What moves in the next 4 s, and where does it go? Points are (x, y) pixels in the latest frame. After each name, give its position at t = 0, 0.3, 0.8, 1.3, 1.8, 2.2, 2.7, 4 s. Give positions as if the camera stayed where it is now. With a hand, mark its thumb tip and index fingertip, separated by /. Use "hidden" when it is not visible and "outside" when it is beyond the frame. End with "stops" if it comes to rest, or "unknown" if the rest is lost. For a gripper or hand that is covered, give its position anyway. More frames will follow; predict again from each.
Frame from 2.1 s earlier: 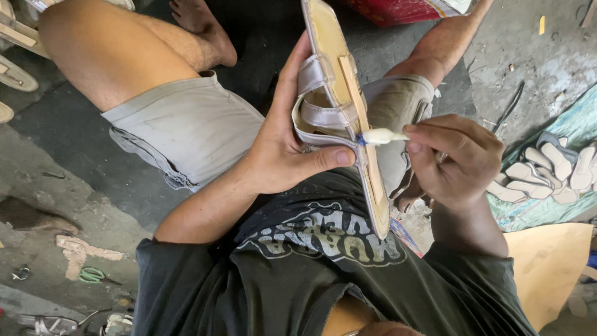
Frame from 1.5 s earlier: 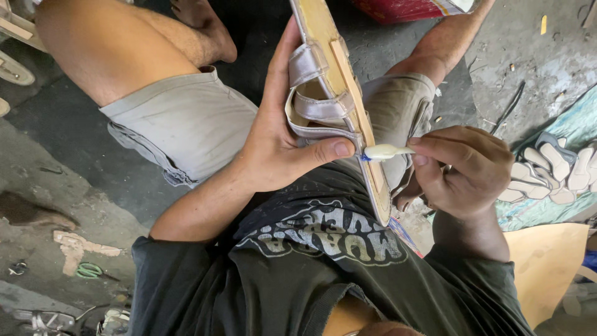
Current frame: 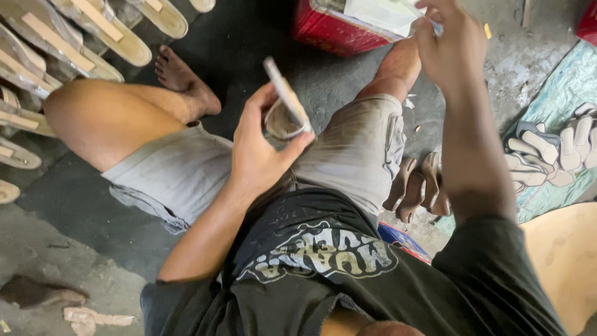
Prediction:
silver multi-strap sandal: (287, 103) (291, 118) (279, 110) (295, 117) (284, 110) (280, 109) (321, 140) (303, 136)
blue and white toothbrush: (437, 19) (433, 38) (427, 71) (350, 141) (349, 165) (346, 170) (367, 119) (356, 133)
left hand: (311, 136)/(276, 87) (306, 144)/(269, 99) (300, 132)/(266, 126) (302, 149)/(289, 150) (293, 134)/(279, 132) (292, 131)/(273, 120) (321, 184)/(307, 128) (290, 162)/(285, 107)

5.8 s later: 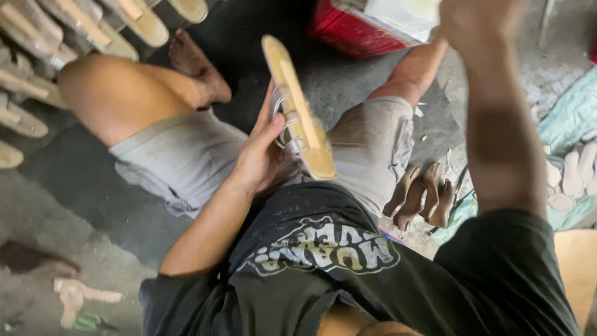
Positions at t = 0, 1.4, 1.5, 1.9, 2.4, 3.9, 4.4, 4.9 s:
silver multi-strap sandal: (297, 110) (314, 120) (312, 120) (299, 106) (319, 132) hidden hidden hidden
blue and white toothbrush: hidden (370, 150) (370, 156) (417, 111) (399, 60) (354, 77) (362, 80) (371, 75)
left hand: (281, 116)/(278, 82) (308, 147)/(292, 88) (305, 142)/(290, 85) (287, 144)/(291, 100) (332, 153)/(298, 119) unknown

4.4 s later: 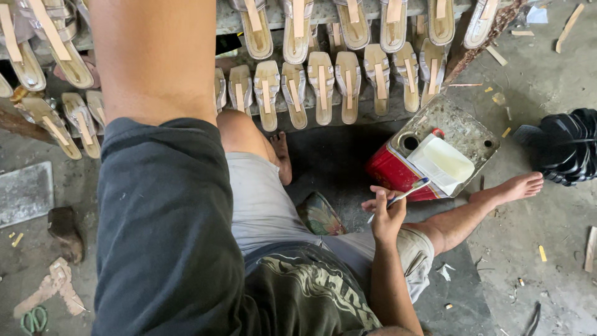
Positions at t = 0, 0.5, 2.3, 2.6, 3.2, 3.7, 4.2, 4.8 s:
blue and white toothbrush: (398, 198) (406, 196) hidden (450, 205) (388, 215) (386, 219) (390, 214) (388, 219)
silver wide-band sandal: hidden hidden (340, 176) (353, 175) (359, 180) (359, 184) (362, 194) (361, 190)

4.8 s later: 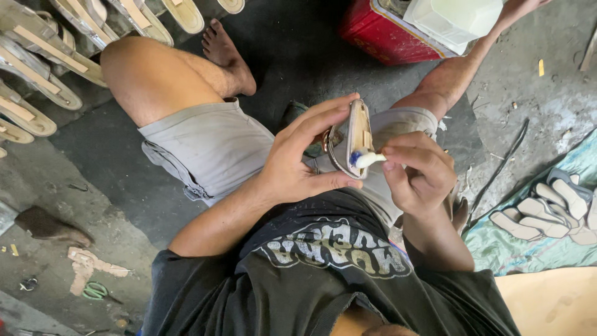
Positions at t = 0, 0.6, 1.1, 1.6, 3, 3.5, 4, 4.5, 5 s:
blue and white toothbrush: (396, 157) (402, 147) (419, 135) (399, 135) (397, 127) (491, 55) (451, 91) (411, 128) (400, 130)
silver wide-band sandal: (354, 140) (357, 165) (341, 151) (346, 158) (342, 157) (328, 133) (325, 131) (355, 139) (353, 149)
left hand: (356, 189)/(345, 112) (349, 199)/(352, 110) (315, 126)/(340, 86) (329, 151)/(344, 97) (308, 129)/(343, 93) (309, 112)/(321, 82) (307, 117)/(302, 81) (346, 152)/(328, 71) (349, 163)/(334, 81)
right hand: (387, 155)/(393, 149) (396, 146)/(402, 143) (420, 139)/(418, 132) (390, 133)/(396, 131) (391, 128)/(391, 128) (484, 64)/(483, 53) (506, 25)/(504, 22) (401, 129)/(402, 121) (392, 131)/(393, 124)

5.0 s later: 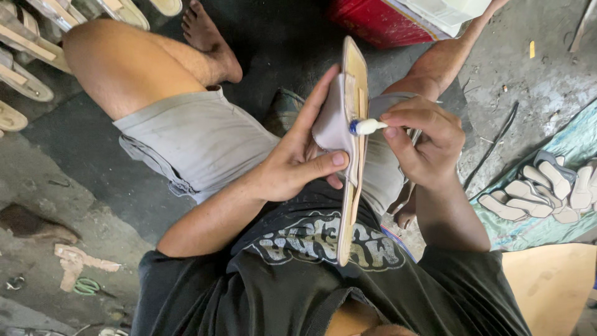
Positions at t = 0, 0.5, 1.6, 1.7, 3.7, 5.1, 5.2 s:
blue and white toothbrush: (397, 123) (397, 142) (400, 156) (402, 168) (514, 17) (379, 158) (379, 156)
silver wide-band sandal: (349, 145) (331, 114) (320, 99) (320, 100) (309, 78) (330, 89) (335, 92)
left hand: (345, 159)/(329, 71) (337, 130)/(284, 52) (325, 119)/(264, 47) (325, 116)/(264, 43) (321, 104)/(304, 57) (334, 108)/(323, 103) (334, 109)/(326, 97)
right hand: (389, 124)/(391, 117) (388, 138)/(394, 135) (386, 155)/(393, 152) (390, 164)/(396, 158) (524, 33)/(525, 25) (366, 157)/(370, 151) (366, 157)/(371, 150)

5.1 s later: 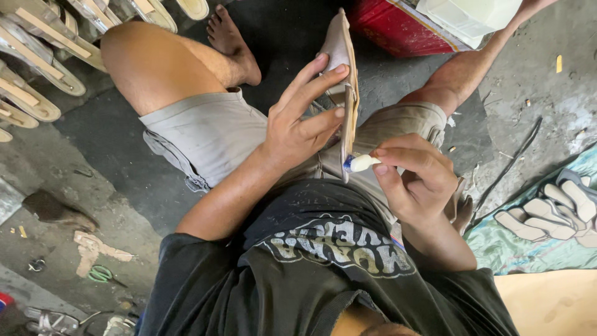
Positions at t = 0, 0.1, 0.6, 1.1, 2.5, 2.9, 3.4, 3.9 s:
blue and white toothbrush: (392, 161) (391, 160) (436, 108) (434, 117) (371, 165) (386, 150) (411, 118) (401, 100)
silver wide-band sandal: (345, 93) (350, 96) (379, 135) (377, 136) (334, 113) (342, 120) (363, 123) (345, 101)
left hand: (348, 112)/(338, 107) (348, 113)/(342, 100) (360, 176)/(373, 120) (358, 172)/(376, 107) (313, 120)/(324, 69) (323, 121)/(331, 70) (340, 123)/(357, 74) (366, 144)/(336, 64)
right hand: (378, 161)/(383, 154) (379, 160)/(384, 153) (426, 105)/(433, 97) (419, 111)/(429, 109) (362, 169)/(368, 163) (378, 154)/(386, 147) (404, 125)/(411, 121) (416, 99)/(388, 82)

